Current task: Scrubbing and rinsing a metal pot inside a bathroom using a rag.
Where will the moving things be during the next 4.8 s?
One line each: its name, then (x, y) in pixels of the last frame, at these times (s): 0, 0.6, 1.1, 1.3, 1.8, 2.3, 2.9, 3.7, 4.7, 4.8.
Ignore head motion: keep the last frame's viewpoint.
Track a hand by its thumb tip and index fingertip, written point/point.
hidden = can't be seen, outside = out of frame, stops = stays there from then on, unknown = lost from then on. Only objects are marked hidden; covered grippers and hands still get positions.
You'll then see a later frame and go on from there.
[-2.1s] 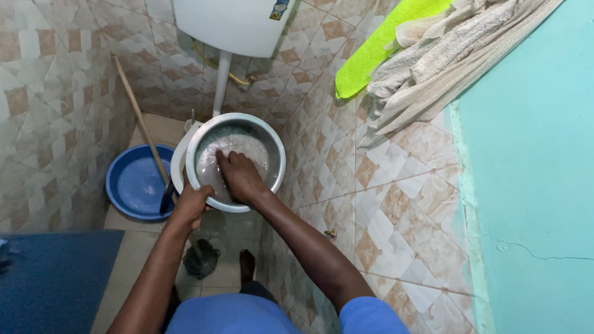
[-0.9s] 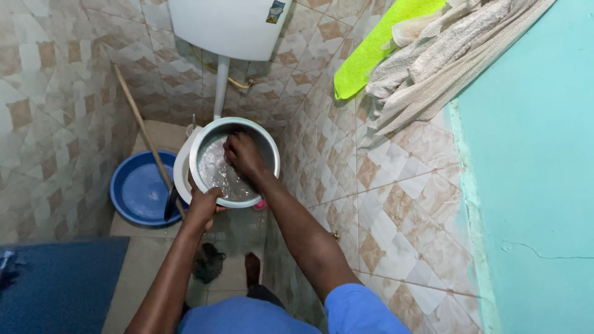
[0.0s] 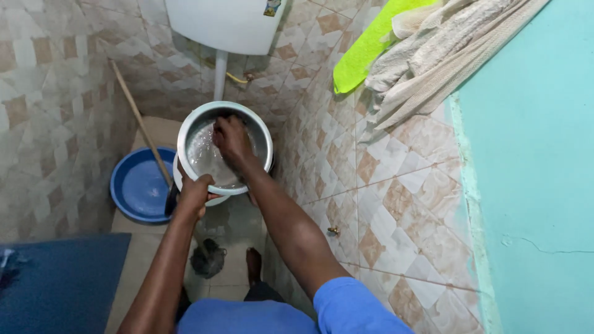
round metal pot: (225, 148) (228, 154) (224, 160) (224, 157) (231, 153) (224, 151) (208, 160) (212, 151) stops
red scrubbing rag: (216, 130) (213, 133) (197, 161) (197, 171) (200, 154) (193, 151) (194, 189) (182, 165) (188, 163) (191, 164)
left hand: (212, 179)/(183, 154) (212, 188)/(210, 184) (209, 190)/(192, 166) (210, 185)/(209, 175) (216, 182)/(215, 174) (206, 180)/(202, 168) (190, 186)/(192, 181) (197, 186)/(196, 175) (193, 184)/(194, 173) (192, 184)/(193, 171)
right hand: (215, 134)/(215, 126) (208, 153)/(205, 141) (199, 169)/(193, 162) (203, 162)/(196, 152) (209, 145)/(202, 137) (190, 150)/(188, 142) (192, 184)/(186, 179) (183, 159)/(181, 155) (179, 173)/(180, 154) (189, 178)/(185, 158)

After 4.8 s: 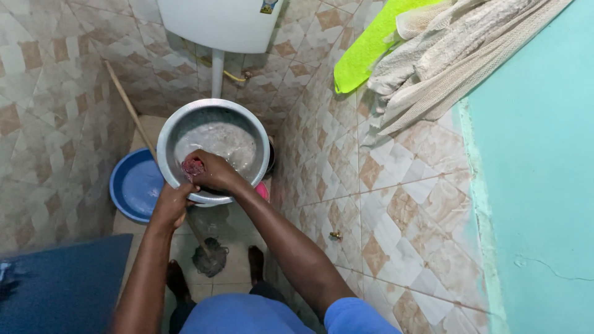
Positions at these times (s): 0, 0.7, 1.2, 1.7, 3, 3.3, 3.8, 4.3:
round metal pot: (213, 151) (216, 150) (221, 155) (216, 152) (206, 157) (208, 153) (204, 159) (212, 159)
red scrubbing rag: (193, 166) (182, 156) (188, 149) (185, 163) (183, 180) (175, 153) (191, 188) (184, 147)
left hand: (194, 187)/(195, 173) (196, 183)/(198, 177) (201, 187)/(202, 182) (197, 186)/(197, 183) (186, 190)/(188, 180) (191, 189)/(193, 182) (184, 192)/(184, 180) (197, 194)/(198, 186)
right hand: (191, 181)/(187, 160) (185, 156)/(181, 153) (186, 150)/(182, 145) (185, 175)/(184, 167) (190, 192)/(181, 180) (168, 167)/(164, 153) (195, 189)/(192, 185) (179, 159)/(174, 152)

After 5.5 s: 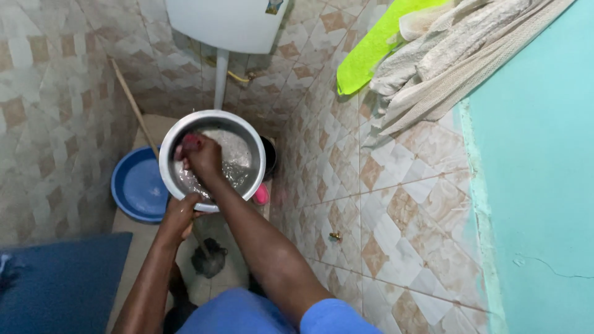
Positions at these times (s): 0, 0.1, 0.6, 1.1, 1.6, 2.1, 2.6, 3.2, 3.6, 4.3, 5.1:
round metal pot: (213, 161) (204, 156) (199, 168) (204, 173) (219, 168) (230, 170) (239, 162) (242, 164) (238, 170) (236, 168) (239, 178)
red scrubbing rag: (190, 143) (175, 161) (219, 183) (204, 172) (231, 167) (231, 167) (226, 148) (220, 162) (217, 170) (205, 172) (221, 172)
left hand: (199, 195)/(200, 183) (189, 188)/(190, 181) (184, 202)/(185, 189) (189, 204)/(170, 185) (198, 189)/(185, 173) (200, 168)/(198, 141) (210, 175)/(199, 143) (213, 178)/(201, 149) (210, 186)/(200, 153) (206, 181)/(199, 152) (210, 193)/(200, 160)
right hand: (190, 140)/(189, 135) (174, 168)/(172, 161) (225, 190)/(223, 180) (205, 181)/(203, 164) (252, 142)/(244, 123) (243, 136)/(230, 118) (233, 154)/(229, 139) (215, 154)/(212, 148) (216, 157)/(211, 153) (210, 170)/(205, 163) (207, 177)/(200, 165)

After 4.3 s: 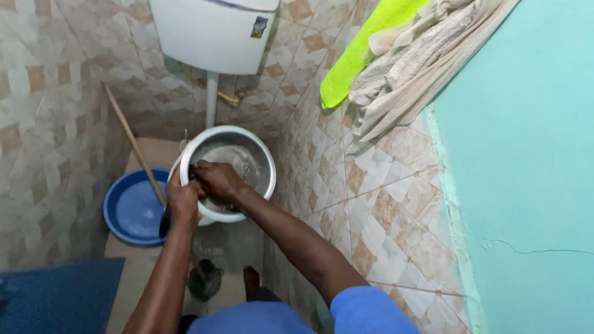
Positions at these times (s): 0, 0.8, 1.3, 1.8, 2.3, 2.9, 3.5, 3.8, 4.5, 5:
red scrubbing rag: (198, 178) (213, 177) (209, 175) (200, 188) (205, 156) (208, 160) (214, 160) (213, 167) stops
left hand: (199, 186)/(192, 159) (203, 198)/(193, 166) (198, 198)/(190, 166) (197, 192)/(190, 160) (196, 185)/(185, 150) (198, 182)/(186, 153) (199, 191)/(185, 158) (196, 191)/(185, 159) (199, 189)/(186, 160) (196, 195)/(185, 161)
right hand: (203, 175)/(198, 169) (201, 182)/(194, 171) (210, 171)/(203, 160) (197, 172)/(195, 165) (208, 149)/(206, 138) (207, 156)/(205, 150) (209, 156)/(208, 152) (207, 167)/(203, 157) (203, 173)/(195, 165) (199, 186)/(190, 178)

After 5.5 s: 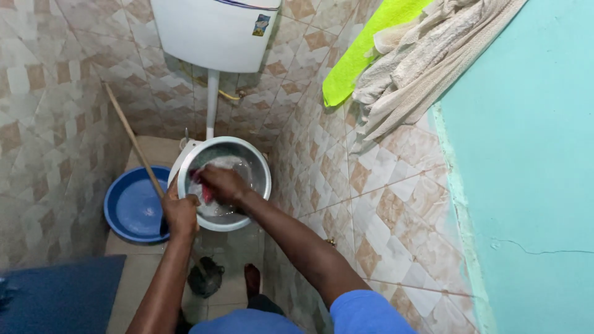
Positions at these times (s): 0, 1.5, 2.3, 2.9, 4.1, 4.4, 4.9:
round metal pot: (224, 184) (226, 181) (225, 178) (230, 171) (224, 159) (212, 163) (218, 162)
red scrubbing rag: (204, 186) (195, 181) (194, 170) (201, 160) (196, 147) (179, 163) (192, 150)
left hand: (197, 200)/(188, 165) (197, 197)/(190, 163) (196, 197)/(184, 161) (203, 191)/(188, 153) (198, 184)/(181, 152) (185, 181)/(179, 148) (195, 186)/(174, 153)
right hand: (206, 165)/(201, 169) (201, 184)/(197, 178) (199, 158)/(198, 154) (206, 146)/(208, 142) (202, 137)/(202, 135) (181, 163)/(180, 157) (198, 133)/(197, 132)

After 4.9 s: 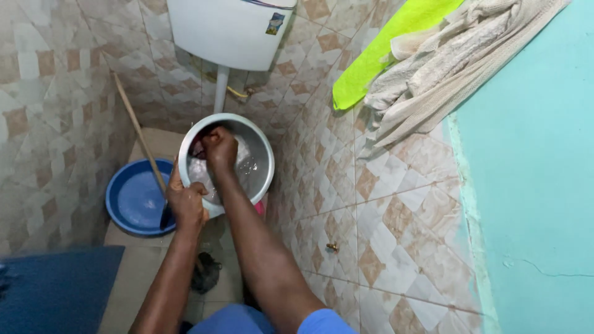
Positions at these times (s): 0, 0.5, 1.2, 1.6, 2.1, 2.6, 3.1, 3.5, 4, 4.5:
round metal pot: (226, 162) (224, 156) (222, 156) (216, 161) (218, 164) (224, 174) (219, 179) (216, 185) stops
red scrubbing rag: (200, 149) (194, 144) (191, 146) (184, 166) (186, 165) (206, 159) (213, 171) (219, 175) (243, 169) (252, 163)
left hand: (202, 186)/(183, 151) (202, 182)/(182, 149) (195, 182)/(178, 150) (189, 177)/(175, 145) (193, 185)/(180, 150) (199, 195)/(185, 160) (195, 197)/(178, 166) (192, 201)/(177, 169) (196, 201)/(183, 171) (198, 202)/(180, 171)
right hand: (207, 133)/(207, 131) (197, 130)/(196, 129) (194, 132)/(193, 128) (177, 167)/(178, 161) (186, 150)/(186, 148) (206, 147)/(207, 148) (236, 160)/(214, 156) (219, 176)/(224, 167) (243, 165)/(247, 159) (251, 171)/(255, 161)

